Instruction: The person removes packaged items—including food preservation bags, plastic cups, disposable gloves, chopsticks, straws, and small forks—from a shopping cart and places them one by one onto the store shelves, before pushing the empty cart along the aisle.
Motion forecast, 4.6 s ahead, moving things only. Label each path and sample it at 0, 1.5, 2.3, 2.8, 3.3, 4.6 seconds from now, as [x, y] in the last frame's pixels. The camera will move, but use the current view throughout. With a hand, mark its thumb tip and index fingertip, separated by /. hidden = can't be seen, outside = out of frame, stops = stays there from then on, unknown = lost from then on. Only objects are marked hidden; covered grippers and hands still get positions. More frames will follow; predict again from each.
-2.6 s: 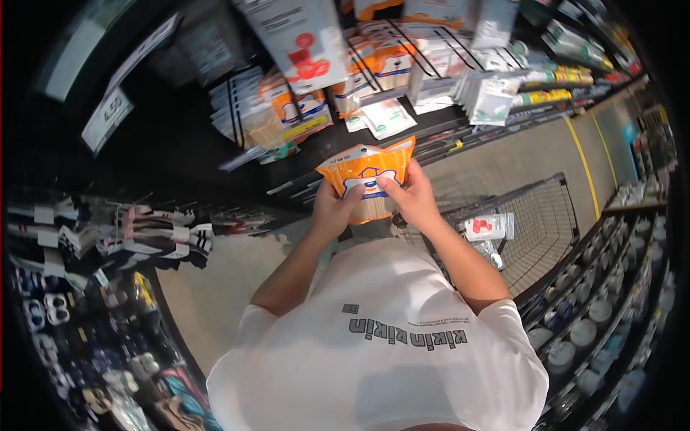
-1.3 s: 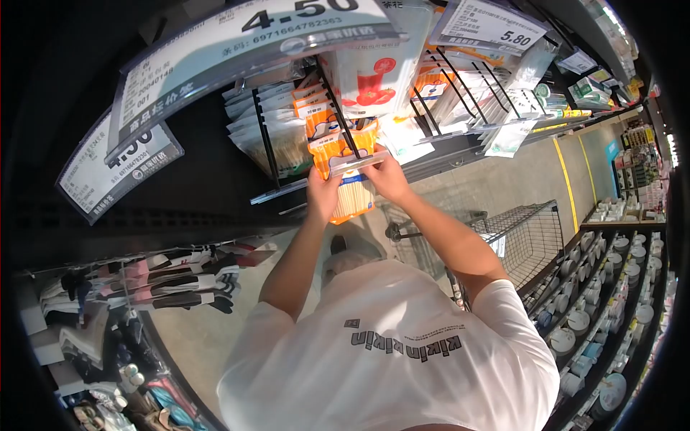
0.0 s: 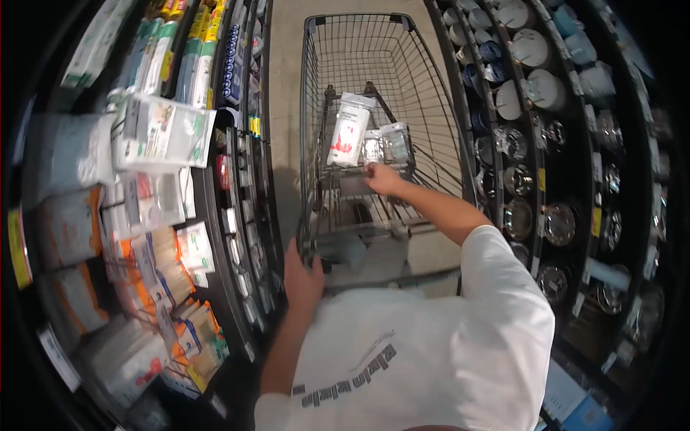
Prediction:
white beverage straw pack: [349, 131] [315, 70] [150, 333] [195, 395] [174, 382] [156, 425]
wire shopping cart: [372, 140] [363, 138] [314, 136] stops
left hand: [314, 258]/[293, 240] [315, 220]/[300, 195] [183, 370]/[153, 360] [204, 390]/[196, 404] [194, 397]/[187, 387] outside/[134, 425]
right hand: [363, 181]/[368, 172] [335, 119]/[336, 102] [208, 332]/[177, 308] [191, 378]/[167, 380] [185, 382]/[178, 366] [127, 420]/[115, 411]

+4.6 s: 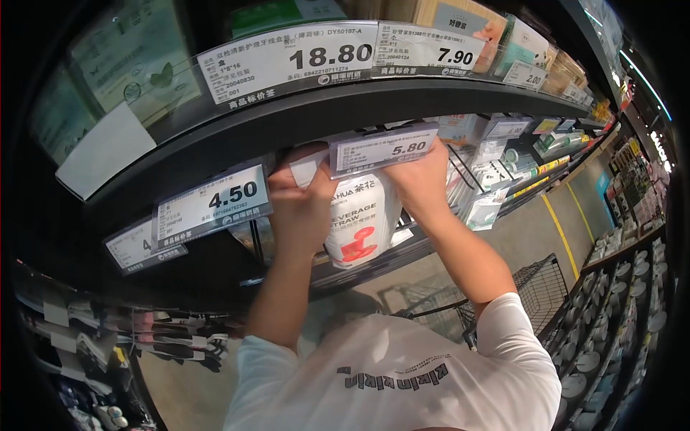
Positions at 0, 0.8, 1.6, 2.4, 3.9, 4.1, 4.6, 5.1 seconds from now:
white beverage straw pack: [358, 210] [354, 209] [353, 213] [358, 216] [343, 186] [344, 187] [341, 182] [337, 163]
left hand: [331, 162]/[328, 150] [312, 152]/[310, 139] [321, 151]/[321, 138] [337, 160]/[340, 148] [341, 198]/[326, 179] [336, 196]/[323, 182] [334, 192]/[322, 176] [326, 229]/[295, 212]
right hand: [371, 152]/[380, 134] [375, 142]/[381, 123] [368, 150]/[377, 138] [370, 158]/[379, 136] [355, 147]/[365, 145] [364, 169]/[385, 151] [449, 266]/[460, 254] [490, 344]/[496, 342]

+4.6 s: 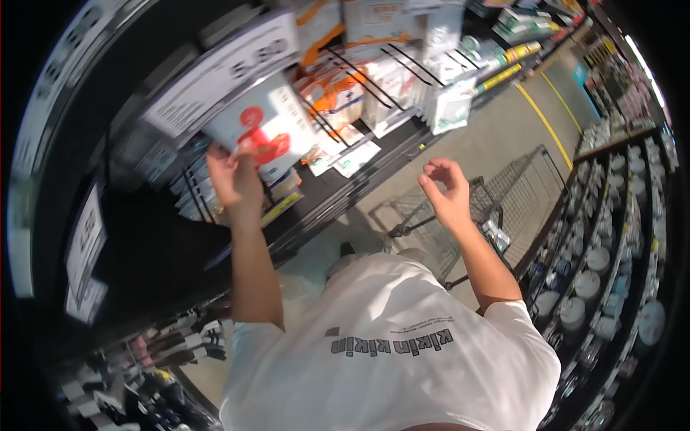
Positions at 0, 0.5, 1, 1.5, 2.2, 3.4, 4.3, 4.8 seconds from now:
white beverage straw pack: [259, 124] [253, 110] stops
clear pack of small forks: hidden [487, 234] [487, 234] [487, 234] [490, 228] [477, 229] [229, 310] [194, 324]
wire shopping cart: [507, 210] [507, 210] [507, 210] [536, 227] [502, 227] [514, 219] stops
left hand: [248, 140]/[233, 127] [253, 183]/[213, 180] [481, 239]/[484, 231] [493, 244]/[498, 234] [490, 245]/[491, 237] [457, 248]/[457, 225] [201, 306]/[192, 285] [172, 265]/[194, 266]
right hand: [419, 179]/[429, 162] [492, 256]/[498, 252] [494, 276]/[493, 273] [496, 248]/[499, 249] [481, 231]/[485, 238] [490, 255]/[468, 247] [214, 289]/[202, 278] [182, 313]/[166, 294]

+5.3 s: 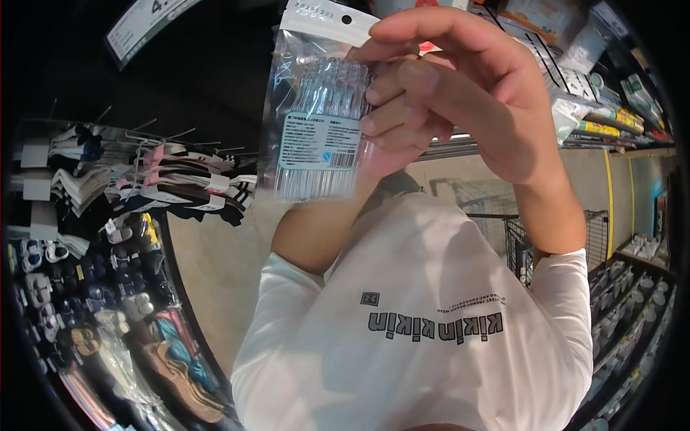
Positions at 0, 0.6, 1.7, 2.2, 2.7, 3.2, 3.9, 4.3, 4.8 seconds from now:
clear pack of small forks: [321, 113] [351, 75] [213, 46] [223, 38] hidden hidden hidden hidden hidden
clear pack of plastic spoons: [528, 275] [528, 275] [528, 275] [528, 275] [528, 275] [528, 275] [528, 275] [531, 273] [543, 268]
wire shopping cart: [550, 248] [550, 248] [550, 248] [550, 248] [550, 248] [550, 248] [582, 285] [549, 264] [569, 268]
left hand: [358, 52]/[369, 69] [278, 34]/[318, 29] [240, 50]/[160, 44] [237, 19]/[198, 2] [263, 2]/outside [461, 185]/[465, 171] [536, 267]/[546, 256] [533, 265]/[539, 253] [535, 264]/[544, 255]
right hand: [466, 58]/[383, 31] [342, 44]/[350, 19] [218, 12]/outside outside [427, 88]/[426, 73] [549, 275]/[547, 272] [522, 289]/[522, 290] [522, 271]/[526, 282] [536, 261]/[534, 267]

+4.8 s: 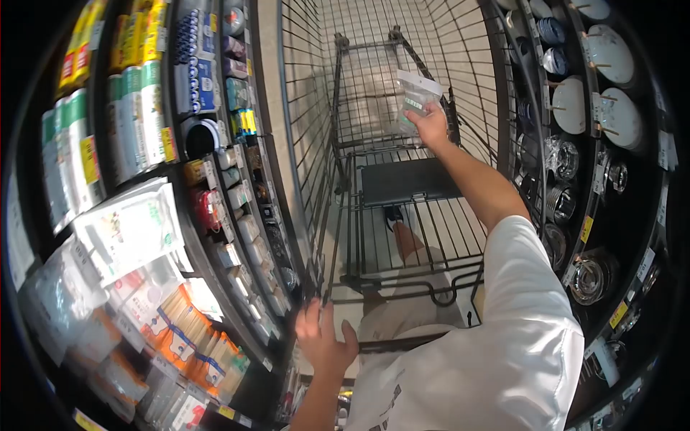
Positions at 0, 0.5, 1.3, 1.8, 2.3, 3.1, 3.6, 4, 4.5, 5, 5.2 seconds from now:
clear pack of plastic spoons: [418, 103] [325, 419] outside outside outside outside hidden hidden hidden hidden hidden
wire shopping cart: [399, 140] [333, 279] [333, 279] [333, 279] [333, 279] [333, 279] [406, 181] [404, 184] [400, 108] [370, 31] [346, 7]
left hand: [340, 324]/[328, 304] [315, 398]/[295, 382] outside outside outside outside outside [272, 419]/[265, 420] [337, 336]/[332, 324] [301, 279]/[296, 271] [286, 253]/[282, 244]
right hand: [404, 116]/[418, 110] [333, 427]/[318, 400] outside outside outside [243, 422]/[244, 414] [457, 346]/[466, 344] [458, 364]/[469, 364] [448, 315]/[456, 316] [434, 264]/[447, 254] [425, 257]/[446, 221]

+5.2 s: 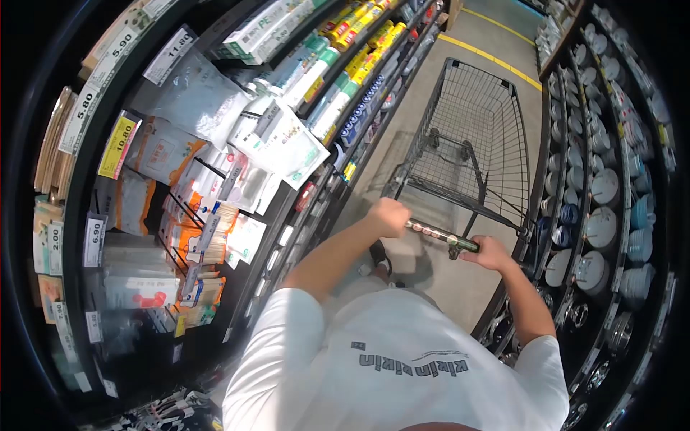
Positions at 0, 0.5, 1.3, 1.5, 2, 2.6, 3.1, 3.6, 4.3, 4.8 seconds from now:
wire shopping cart: [471, 151] [462, 112] [433, 59] [433, 59] [433, 59] [433, 59] [433, 59] [441, 58] [447, 63] [455, 60]
white and green cling film box: [270, 24] [270, 24] [284, 11] [282, 11] [279, 27] [283, 25] [280, 19] [279, 12] stops
left hand: [399, 225]/[399, 221] [398, 141]/[399, 123] [259, 50]/[236, 57] [263, 48]/[243, 52] [266, 45]/[232, 51] [271, 51]/[232, 55] [273, 51]/[233, 62] [358, 68]/[350, 60] [411, 94]/[404, 94] [415, 83]/[408, 84]
right hand: [462, 257]/[473, 252] [464, 196]/[471, 193] outside outside outside [316, 1]/outside [369, 22]/[365, 14] [441, 91]/[446, 85] [475, 98]/[488, 110] [477, 93]/[489, 109]

